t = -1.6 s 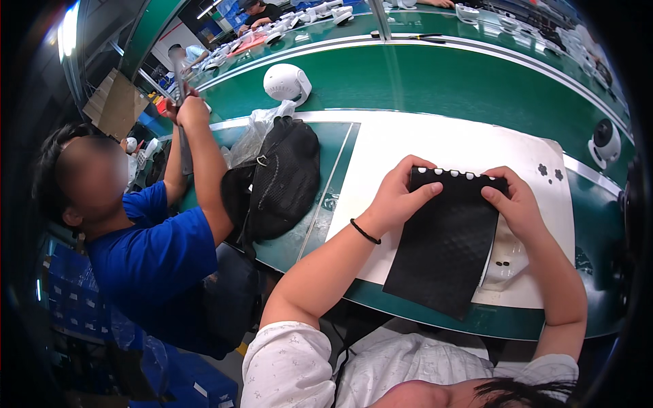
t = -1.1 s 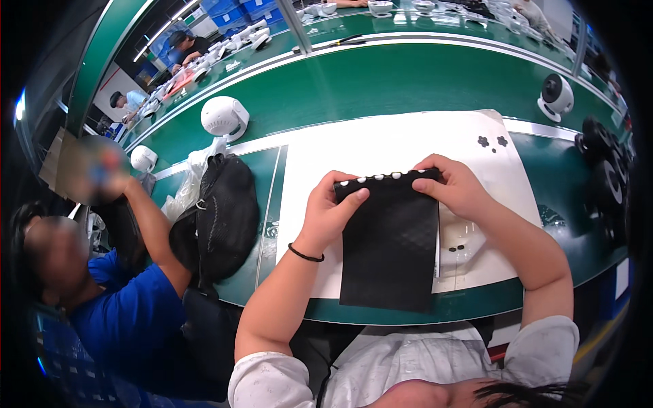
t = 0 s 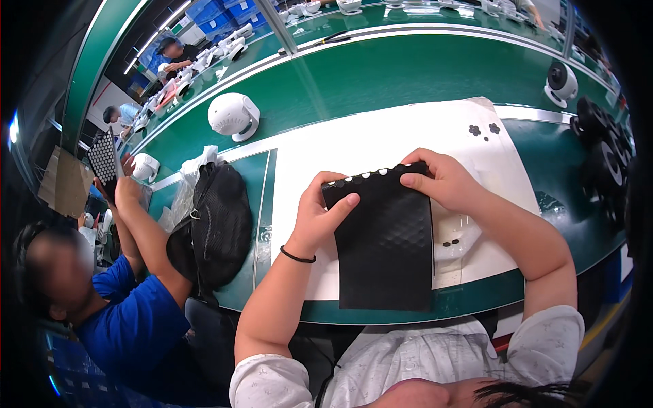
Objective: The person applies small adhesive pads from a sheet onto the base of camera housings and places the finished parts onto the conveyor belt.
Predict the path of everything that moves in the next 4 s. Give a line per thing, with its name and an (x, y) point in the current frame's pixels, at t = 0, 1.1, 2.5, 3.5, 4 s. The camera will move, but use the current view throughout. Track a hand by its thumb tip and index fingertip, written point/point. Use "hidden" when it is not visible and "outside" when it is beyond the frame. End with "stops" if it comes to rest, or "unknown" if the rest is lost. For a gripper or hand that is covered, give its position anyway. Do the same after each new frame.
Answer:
left hand: (355, 196)/(346, 183) (349, 194)/(346, 195) (346, 190)/(342, 201) (358, 197)/(358, 184) (366, 192)/(365, 186)
right hand: (403, 179)/(402, 169) (406, 184)/(404, 171) (403, 183)/(400, 174) (401, 184)/(400, 175) (432, 164)/(416, 156)

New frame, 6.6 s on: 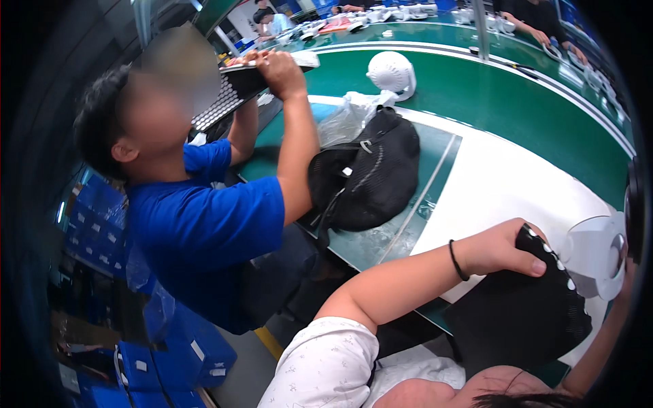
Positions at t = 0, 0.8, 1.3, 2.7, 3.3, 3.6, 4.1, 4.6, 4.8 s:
black adhesive pad sheet: (520, 311) (511, 325) (539, 324) (534, 326) (539, 330) (537, 329) (515, 322) stops
white camera housing: (595, 255) (575, 271) (564, 259) stops
left hand: (539, 274)/(543, 260) (516, 281)/(516, 276) (527, 282)/(522, 278) (517, 279)/(515, 274) (520, 290)/(522, 282) (515, 291)/(522, 280) (512, 297)/(526, 284) (508, 293)/(523, 281) (514, 296)/(520, 283)
right hand: (627, 221)/(622, 216) (602, 254)/(591, 259) (579, 322)/(586, 308) (569, 323)/(576, 306) (577, 313)/(595, 273) (579, 313)/(594, 270) (611, 250)/(621, 201) (606, 275)/(612, 229) (606, 257)/(621, 216)

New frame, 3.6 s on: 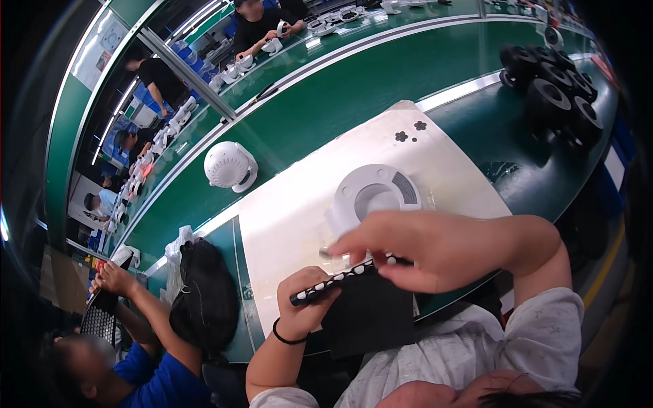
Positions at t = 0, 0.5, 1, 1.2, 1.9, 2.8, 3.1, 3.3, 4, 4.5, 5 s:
black adhesive pad sheet: (367, 309) (369, 304) (369, 305) (370, 306) (358, 314) (339, 322) (338, 326) (334, 326) (325, 335) (335, 329) (337, 324)
left hand: (339, 290)/(328, 284) (347, 292)/(339, 280) (344, 290)/(339, 277) (348, 290)/(341, 279) (339, 294)/(333, 281) (324, 301)/(320, 288) (332, 296)/(328, 286) (331, 296)/(321, 291) (332, 299)/(322, 296) (333, 302)/(323, 298) (327, 304)/(323, 296)
right hand: (388, 262)/(334, 239) (383, 163)/(343, 120) (396, 189)/(340, 168) (379, 178)/(336, 144) (370, 225)/(343, 214) (375, 285)/(352, 259) (369, 289)/(346, 266) (363, 283)/(338, 268) (358, 300)/(335, 297) (385, 264)/(361, 261) (373, 252)/(347, 243)

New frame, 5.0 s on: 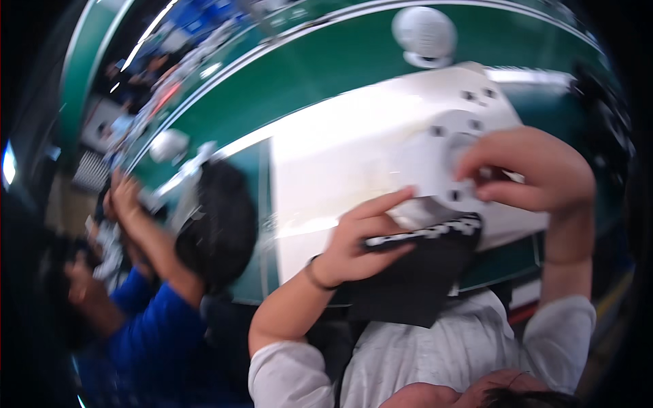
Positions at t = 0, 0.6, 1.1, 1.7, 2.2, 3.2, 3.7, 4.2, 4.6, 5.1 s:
black adhesive pad sheet: (410, 273) (414, 271) (412, 270) (413, 270) (415, 273) (407, 255) (394, 252) (402, 264) (415, 287) (405, 263)
white camera housing: (449, 166) (449, 166) (449, 166) (449, 166) (449, 166) (426, 22) (455, 24) stops
white camera housing: (424, 37) (424, 37) (424, 37) (424, 37) (424, 37) (424, 37) (476, 41) (527, 54) (468, 144) (430, 161)
left hand: (402, 247)/(403, 236) (388, 248)/(387, 235) (384, 248)/(381, 236) (386, 247)/(380, 238) (388, 247)/(387, 234) (397, 229)/(397, 219) (395, 228)/(391, 212) (400, 235)/(401, 225) (401, 271)/(405, 261) (373, 249)/(367, 241)
right hand: (492, 194)/(469, 175) (499, 191)/(476, 173) (501, 183)/(479, 172) (502, 175)/(483, 164) (506, 230)/(501, 208) (434, 54)/(426, 46) unknown

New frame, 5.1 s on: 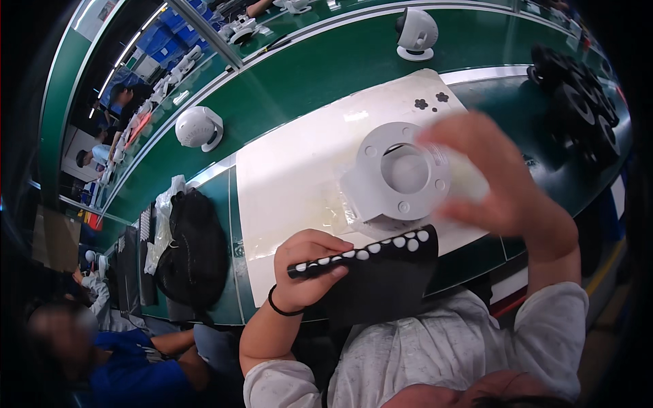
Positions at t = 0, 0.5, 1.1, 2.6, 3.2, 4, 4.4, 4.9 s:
black adhesive pad sheet: (377, 279) (380, 285) (356, 310) (352, 297) (354, 296) stops
left hand: (345, 268)/(338, 262) (351, 261)/(342, 254) (348, 276)/(344, 259) (334, 276)/(319, 273) (335, 274)/(327, 268) (338, 272)/(325, 270) (340, 272)/(328, 270) (343, 273)/(331, 267)
right hand: (431, 207)/(421, 141) (407, 248)/(400, 237) (366, 293)/(343, 300) (390, 148)/(357, 80) (351, 170)/(317, 120) (375, 205)/(349, 192) (377, 238)/(382, 228) (389, 241)/(376, 226)

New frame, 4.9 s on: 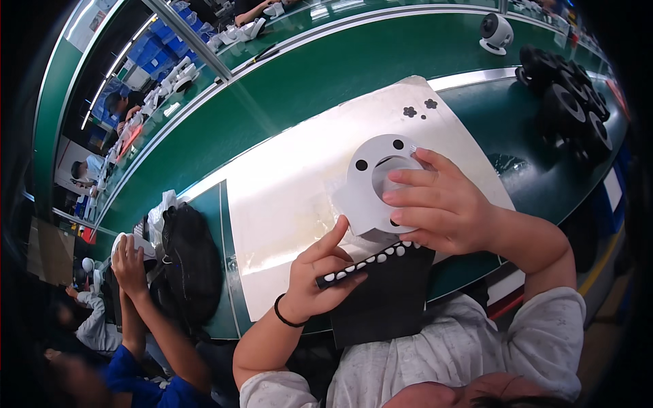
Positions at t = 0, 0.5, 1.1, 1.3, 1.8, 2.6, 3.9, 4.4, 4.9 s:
black adhesive pad sheet: (379, 293) (380, 300) (385, 288) (386, 287) (387, 290) (385, 287) (341, 252) (322, 229) (298, 224)
white camera housing: (383, 188) (383, 188) (383, 188) (383, 188) (383, 188) (383, 188) (390, 51) (397, 52) (428, 143)
left hand: (360, 275)/(348, 269) (361, 276)/(347, 271) (360, 276)/(345, 269) (360, 276)/(345, 269) (358, 273)/(345, 267) (357, 269)/(343, 263) (319, 204)/(321, 197) (291, 186)/(290, 177) (269, 187)/(262, 176)
right hand: (409, 234)/(399, 218) (406, 265)/(400, 261) (442, 191)/(438, 176) (447, 190)/(442, 171) (452, 231)/(432, 212) (452, 208)/(434, 203) (385, 85)/(388, 82) (389, 86)/(386, 76) (417, 387)/(387, 403)

